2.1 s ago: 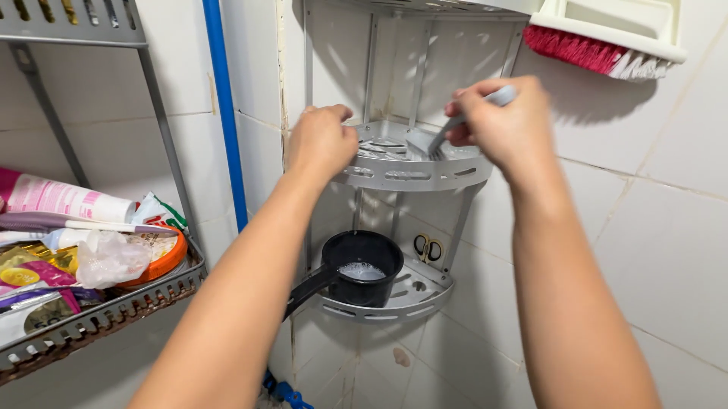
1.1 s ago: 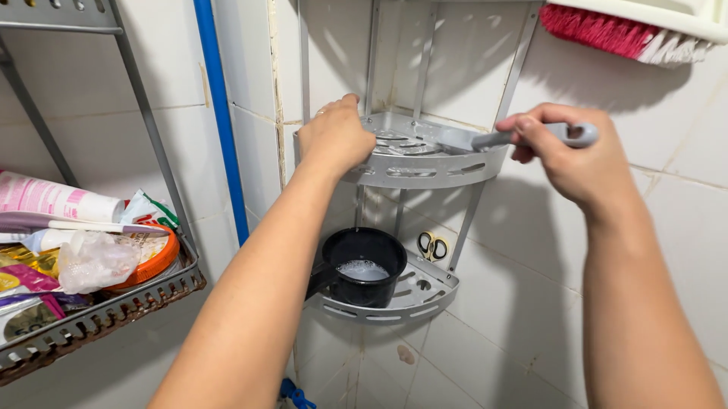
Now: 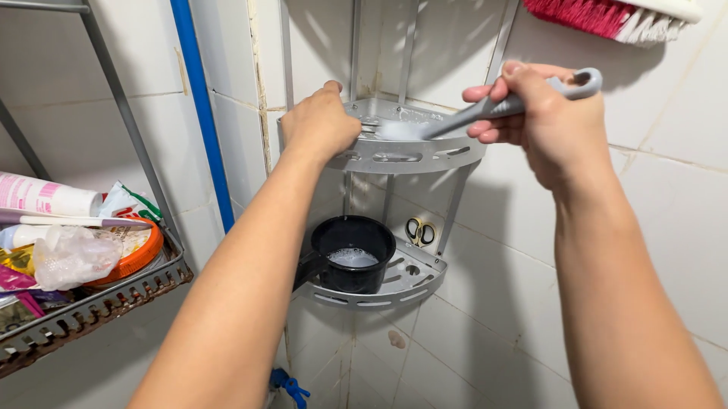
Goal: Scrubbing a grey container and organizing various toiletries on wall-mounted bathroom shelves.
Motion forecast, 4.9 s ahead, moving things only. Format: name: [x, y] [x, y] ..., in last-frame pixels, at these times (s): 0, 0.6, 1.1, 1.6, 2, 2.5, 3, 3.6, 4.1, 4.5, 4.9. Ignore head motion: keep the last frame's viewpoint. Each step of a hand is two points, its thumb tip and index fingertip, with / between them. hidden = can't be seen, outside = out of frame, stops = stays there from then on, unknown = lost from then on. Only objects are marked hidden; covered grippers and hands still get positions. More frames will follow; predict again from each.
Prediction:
grey long-handled scrub brush: [483, 110] [530, 89] [485, 83] [324, 218] [276, 205] [270, 175] [278, 187] [361, 169] [418, 217] [457, 196] [487, 185]
left hand: [342, 123]/[336, 85] [334, 121]/[335, 80] [282, 104]/[296, 78] [266, 141]/[287, 166] [298, 194]/[291, 211] [234, 149]/[236, 137] [230, 133]/[244, 101] [293, 154]/[322, 113] [354, 149]/[368, 112] [400, 148]/[394, 134] [405, 149]/[393, 139]
right hand: [512, 67]/[503, 94] [559, 39]/[551, 61] [517, 47]/[517, 56] [329, 311]/[320, 273] [264, 287]/[278, 222] [264, 232]/[278, 179] [268, 246]/[288, 188] [361, 241]/[380, 185] [412, 290]/[421, 236] [459, 268]/[463, 218] [499, 250]/[497, 209]

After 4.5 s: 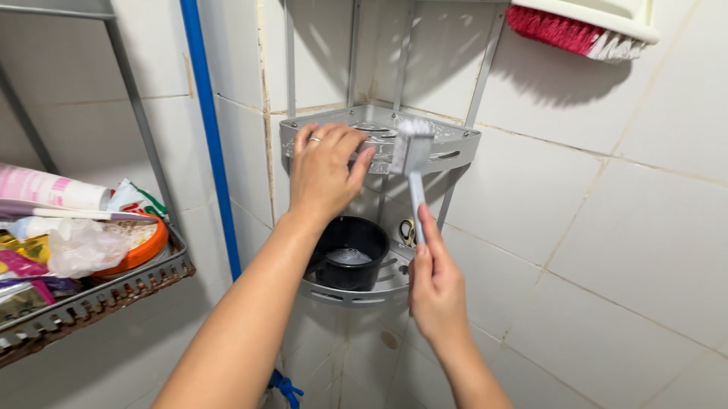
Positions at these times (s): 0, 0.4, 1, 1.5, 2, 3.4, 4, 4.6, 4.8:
grey long-handled scrub brush: [417, 191] [446, 184] [450, 213] [486, 209] [444, 206] [463, 199] [458, 233] [454, 226] [445, 215]
left hand: [370, 151]/[366, 139] [375, 152]/[366, 144] [374, 155]/[365, 149] [376, 155]/[367, 149] [373, 152]/[364, 146] [342, 169]/[370, 146] [363, 218]/[376, 182] [382, 266]/[378, 262] [382, 268]/[377, 268]
right hand: [419, 251]/[423, 210] [455, 238]/[455, 205] [462, 254]/[459, 227] [494, 241]/[491, 216] [475, 242]/[462, 239] [467, 243]/[467, 214] [465, 250]/[446, 241] [456, 237]/[442, 229] [450, 227]/[436, 221]

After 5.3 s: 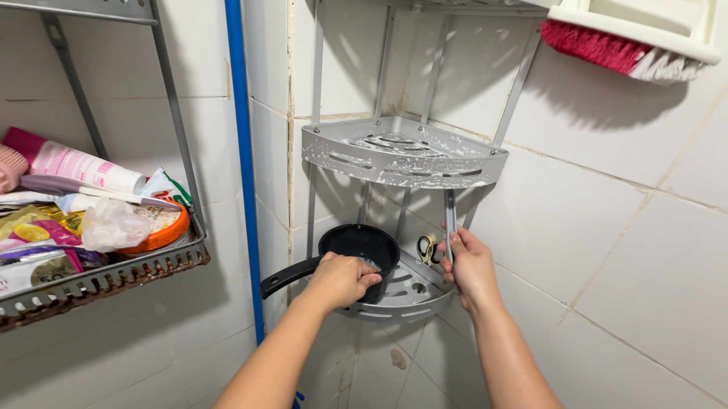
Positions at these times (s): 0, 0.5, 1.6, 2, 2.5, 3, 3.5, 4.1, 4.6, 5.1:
grey long-handled scrub brush: [450, 222] [443, 220] [380, 237] [384, 242] [399, 227] [389, 224] [367, 216] [339, 220] [336, 218] [375, 245]
left hand: [379, 279]/[374, 282] [377, 278]/[373, 282] [366, 280]/[366, 286] [369, 292]/[361, 292] [372, 278]/[370, 281] [372, 277]/[367, 284] [356, 274]/[347, 248] [318, 265]/[313, 253] stops
right hand: [456, 236]/[445, 228] [446, 235]/[435, 228] [375, 251]/[371, 239] [378, 259]/[374, 243] [394, 249]/[391, 235] [386, 246]/[381, 236] [360, 230]/[356, 220] [337, 235]/[334, 220] [332, 231]/[326, 226] [372, 270]/[371, 246]

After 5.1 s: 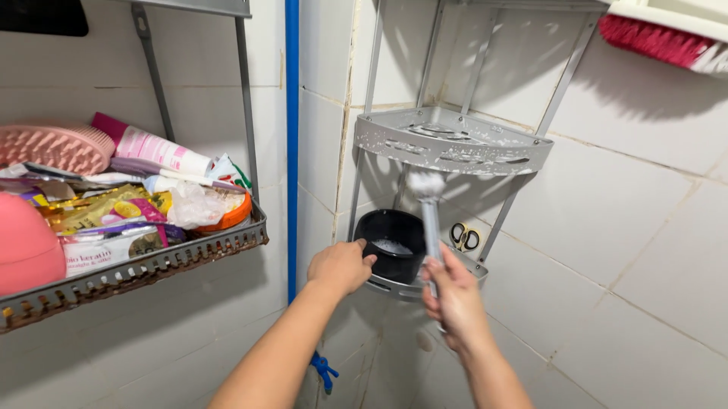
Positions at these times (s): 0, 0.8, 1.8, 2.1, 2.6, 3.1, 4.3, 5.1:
grey long-handled scrub brush: [432, 241] [369, 212] [497, 253] [576, 188] [537, 134] [435, 102] [440, 105] [446, 119]
left hand: [372, 260]/[362, 250] [366, 276]/[361, 268] [375, 264]/[362, 255] [352, 246]/[352, 234] [341, 225]/[340, 210] [348, 203]/[347, 183] [347, 145]/[362, 121] [347, 145]/[360, 126]
right hand: [431, 263]/[427, 242] [366, 224]/[361, 211] [497, 271]/[490, 246] [612, 224]/[603, 194] [550, 141]/[580, 107] [416, 101]/[469, 100] [434, 109]/[453, 107] [437, 122]/[460, 122]

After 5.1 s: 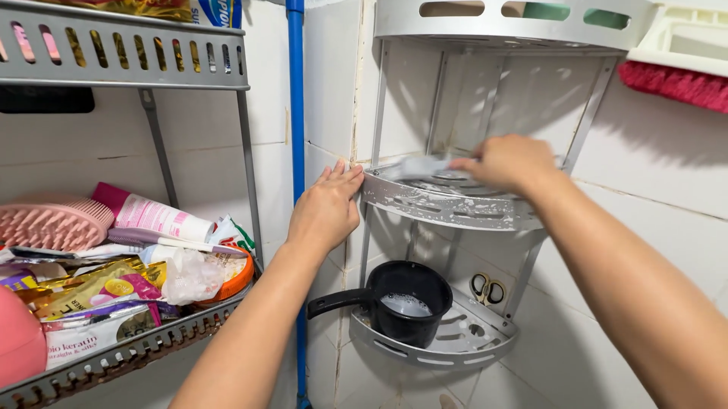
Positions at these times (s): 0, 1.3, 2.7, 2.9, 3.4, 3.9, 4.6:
grey long-handled scrub brush: [461, 165] [548, 184] [515, 282] [572, 280] [479, 283] [519, 287] [522, 320]
left hand: [346, 198]/[360, 176] [399, 194]/[397, 188] [394, 184]/[388, 189] [396, 187]/[391, 191] [405, 189]/[398, 197] [403, 200]/[401, 203] [385, 303]/[381, 245]
right hand: [449, 169]/[477, 166] [567, 181]/[539, 176] [540, 306]/[538, 278] [573, 301]/[574, 276] [498, 319]/[506, 288] [510, 305]/[520, 277] [514, 324]/[502, 301]

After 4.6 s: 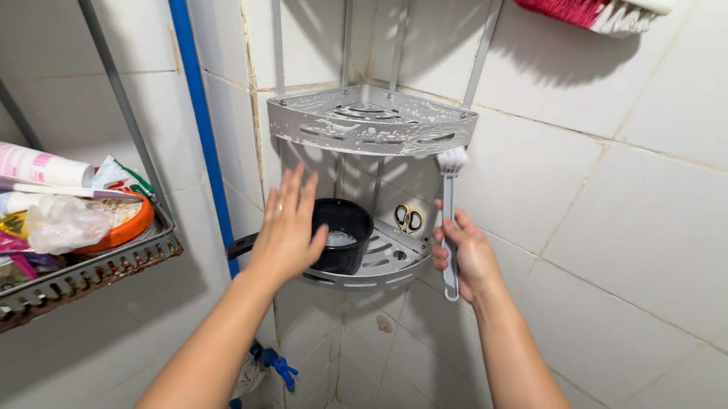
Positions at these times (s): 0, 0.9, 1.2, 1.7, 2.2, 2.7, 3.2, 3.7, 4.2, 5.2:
grey long-handled scrub brush: [449, 220] [390, 232] [410, 203] [390, 197] [374, 205] [354, 193] [416, 203] [370, 198] [336, 212] [313, 216]
left hand: [323, 225]/[310, 167] [315, 256]/[323, 248] [324, 255]/[320, 254] [326, 259]/[323, 260] [329, 260]/[325, 262] [329, 259]/[326, 262] [329, 259]/[325, 263] [332, 262]/[327, 266] [333, 259]/[329, 263] [324, 270]/[323, 267]
right hand: [443, 224]/[432, 207] [396, 229]/[384, 220] [405, 195]/[394, 186] [386, 187]/[378, 182] [371, 196]/[359, 191] [350, 189]/[340, 184] [414, 190]/[407, 185] [365, 188]/[352, 183] [331, 202]/[319, 193] [304, 205]/[295, 198]

